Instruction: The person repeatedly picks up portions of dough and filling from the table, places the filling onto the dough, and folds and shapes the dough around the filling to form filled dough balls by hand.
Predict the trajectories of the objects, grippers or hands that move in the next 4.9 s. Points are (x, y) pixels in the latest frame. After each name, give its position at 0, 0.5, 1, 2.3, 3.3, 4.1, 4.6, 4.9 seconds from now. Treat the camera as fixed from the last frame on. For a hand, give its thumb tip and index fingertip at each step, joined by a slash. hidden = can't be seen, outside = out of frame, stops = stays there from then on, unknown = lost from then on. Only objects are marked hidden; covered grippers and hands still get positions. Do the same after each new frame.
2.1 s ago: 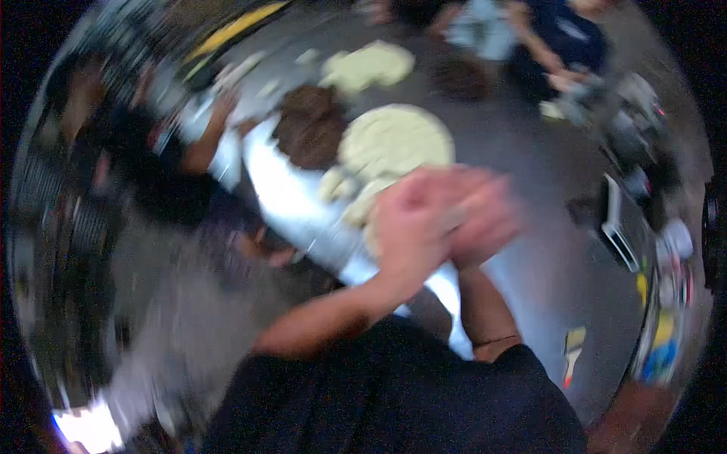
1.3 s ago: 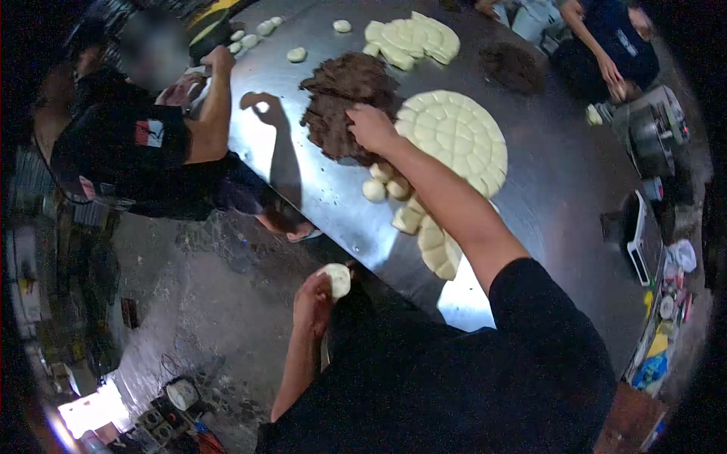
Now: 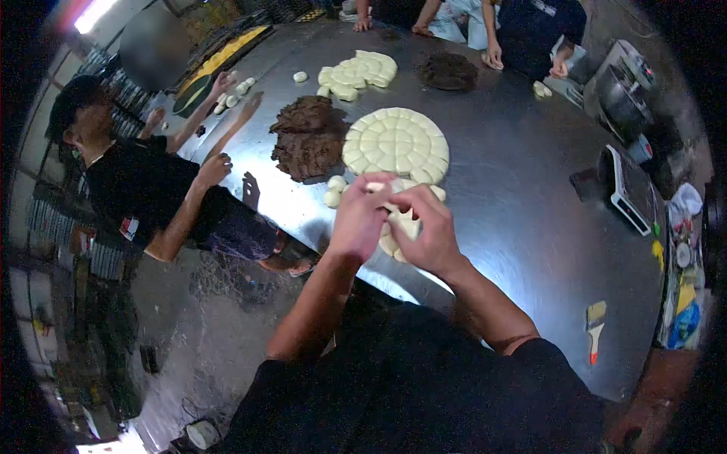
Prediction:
pale dough portion: (386, 195) (433, 178) (482, 192) (457, 280) (454, 200) hidden hidden hidden
pale dough portion: (333, 199) (333, 199) (333, 199) (333, 199) (334, 229) (381, 186) (369, 185) (320, 246)
left hand: (390, 189)/(392, 170) (428, 175)/(431, 157) (454, 184)/(471, 194) (454, 277)/(446, 279) (340, 234)/(336, 224) (387, 200)/(382, 191) (335, 171)/(354, 186) (320, 249)/(311, 238)
right hand: (393, 219)/(403, 201) (456, 217)/(466, 203) (473, 219)/(485, 211) (528, 243)/(541, 217) (455, 196)/(456, 191) (380, 164)/(383, 168) (383, 198)/(385, 198) (314, 159)/(312, 149)

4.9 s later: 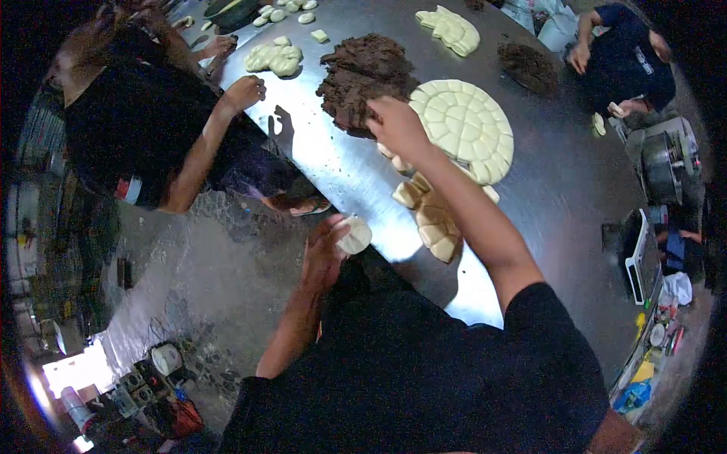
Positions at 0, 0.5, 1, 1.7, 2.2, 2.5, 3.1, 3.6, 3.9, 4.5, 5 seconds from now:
pale dough portion: (353, 235) (331, 228) (382, 150) (581, 253) (595, 266) (593, 274) (494, 270) (488, 283) (494, 289) (472, 276) hidden
pale dough portion: (385, 149) (385, 149) (385, 149) (385, 149) (385, 149) (385, 149) (385, 149) (385, 149) (385, 149) (387, 152) (376, 207)
pinch of brown filling: hidden (357, 99) (387, 155) hidden hidden hidden hidden hidden hidden hidden hidden
left hand: (352, 237)/(343, 219) (328, 232)/(326, 224) (374, 156)/(382, 151) (572, 243)/(573, 219) (568, 259)/(565, 269) (563, 249)/(564, 256) (486, 260)/(487, 259) (481, 275)/(469, 278) (446, 241)/(440, 250) (390, 158)/(397, 144) (384, 212)/(378, 199)
right hand: (371, 122)/(370, 109) (360, 107)/(358, 107) (397, 172)/(400, 149) (564, 262)/(578, 265) (571, 300)/(585, 297) (575, 282)/(589, 288) (530, 348)/(532, 344) (612, 332)/(628, 310) (483, 246)/(500, 228) (468, 272)/(476, 257) (438, 201)/(438, 184)

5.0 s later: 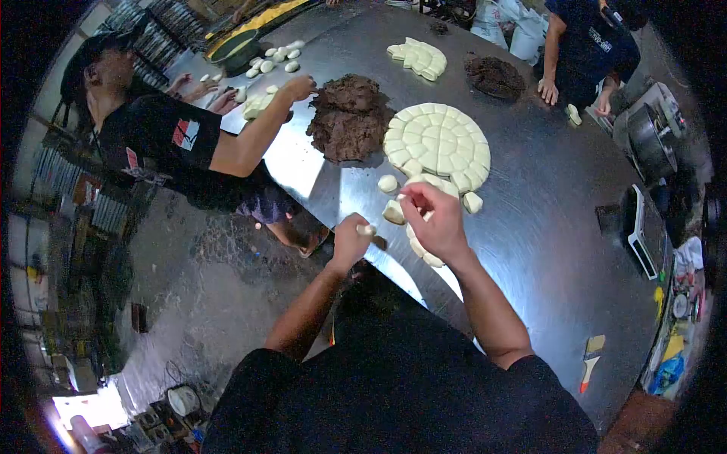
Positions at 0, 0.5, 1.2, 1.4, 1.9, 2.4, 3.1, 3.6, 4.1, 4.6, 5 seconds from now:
pale dough portion: (363, 230) (511, 237) (334, 243) (328, 241) (368, 173) (457, 182) (551, 212) (573, 238) (493, 288) (491, 285) (488, 283)
left hand: (371, 233)/(364, 222) (501, 182)/(504, 227) (332, 244)/(338, 236) (315, 240)/(323, 235) (357, 162)/(363, 159) (454, 182)/(457, 163) (541, 213)/(548, 212) (553, 240)/(554, 237) (480, 285)/(482, 286) (454, 245)/(448, 255) (378, 196)/(384, 181)
right hand: (403, 204)/(403, 190) (518, 211)/(527, 207) (360, 157)/(362, 144) (364, 163)/(367, 160) (406, 188)/(388, 168) (479, 222)/(488, 211) (535, 249)/(551, 249) (548, 261)/(561, 258) (529, 293)/(530, 287) (471, 252)/(485, 231) (480, 291)/(479, 276)

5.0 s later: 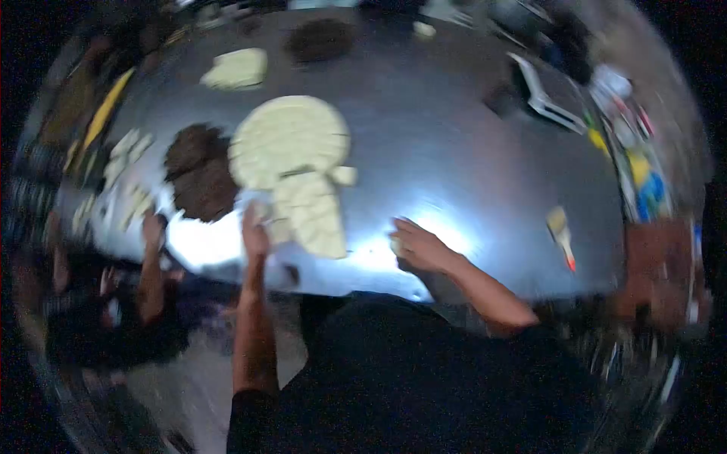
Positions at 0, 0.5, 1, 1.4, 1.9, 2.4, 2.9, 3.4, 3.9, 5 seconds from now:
pale dough portion: (400, 244) (225, 207) hidden hidden hidden hidden hidden hidden hidden hidden
pale dough portion: (261, 212) (245, 252) (292, 239) (342, 289) (247, 308) (238, 278) (265, 218) (327, 177) (336, 176) (405, 228)
pinch of brown filling: hidden hidden hidden hidden hidden (229, 208) (272, 226) hidden hidden hidden
left hand: (259, 225)/(256, 207) (247, 247)/(238, 243) (299, 242)/(292, 235) (246, 237)/(309, 278) (239, 305)/(245, 297) (226, 278)/(233, 269) (256, 228)/(258, 213) (317, 187)/(317, 165) (330, 187)/(349, 185) (386, 227)/(383, 231)
right hand: (401, 253)/(391, 239) (234, 192)/(230, 178) (292, 220)/(294, 219) (355, 272)/(349, 269) (229, 214)/(223, 197) (233, 214)/(230, 210) (284, 221)/(278, 208) (336, 202)/(345, 191) (359, 225)/(366, 220) (425, 242)/(419, 234)

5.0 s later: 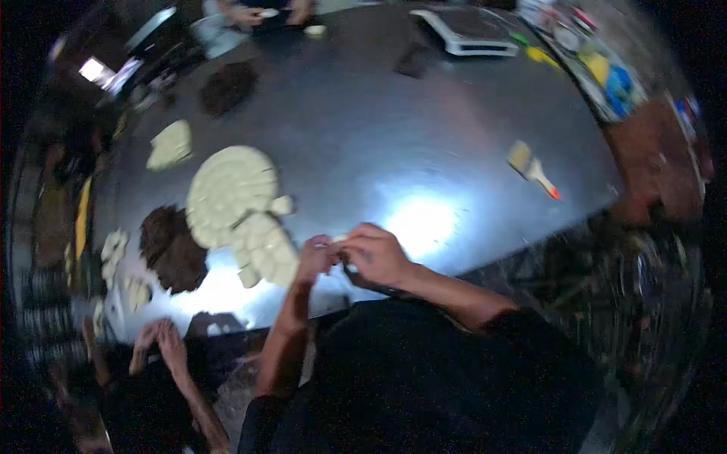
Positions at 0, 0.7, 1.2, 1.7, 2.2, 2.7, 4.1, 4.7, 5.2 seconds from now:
pale dough portion: (340, 242) (338, 252) (155, 280) hidden hidden hidden hidden hidden hidden
squarish pale dough portion: (249, 276) (248, 274) (260, 303) (260, 260) (219, 282) (252, 355) (237, 237) (242, 215) (262, 205)
left hand: (333, 243)/(332, 248) (254, 278)/(242, 279) (268, 305)/(257, 303) (273, 267)/(264, 258) (196, 289)/(213, 281) (253, 359)/(250, 354) (221, 247)/(224, 222) (205, 233)/(233, 217) (246, 228)/(261, 205)
right hand: (352, 251)/(343, 246) (329, 243)/(324, 230) (180, 268)/(177, 260) (239, 253)/(246, 246) (233, 290)/(231, 287) (195, 278)/(191, 274) (244, 251)/(244, 243) (262, 247)/(254, 239) (282, 227)/(277, 229)

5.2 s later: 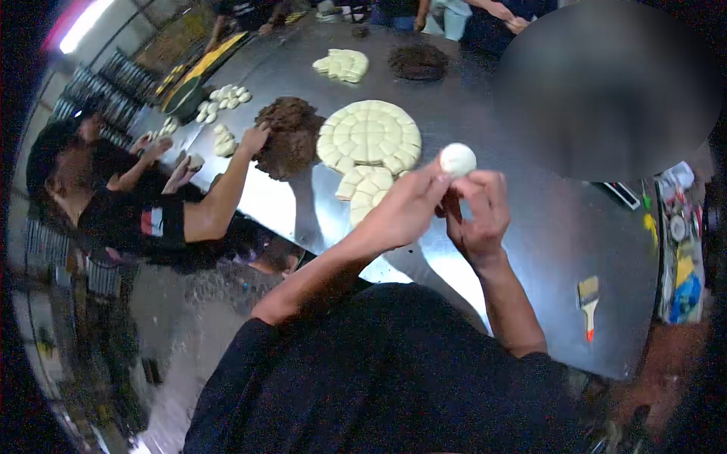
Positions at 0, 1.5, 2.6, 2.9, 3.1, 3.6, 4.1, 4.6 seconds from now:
squarish pale dough portion: (457, 160) (425, 255) hidden hidden hidden hidden hidden hidden
pale dough portion: hidden hidden (365, 238) (440, 177) (351, 225) (287, 254) (283, 216) (363, 214)
left hand: (439, 163)/(454, 160) (345, 242)/(348, 250) (366, 242)/(362, 231) (415, 175)/(419, 184) (320, 184)/(340, 211) (275, 249)/(279, 245) (275, 213)/(275, 213) (354, 211)/(360, 200)
right hand: (456, 187)/(460, 183) (426, 249)/(426, 237) (414, 211)/(413, 203) (448, 152)/(441, 158) (382, 193)/(373, 229) (289, 175)/(287, 167) (295, 180)/(288, 167) (371, 218)/(377, 208)

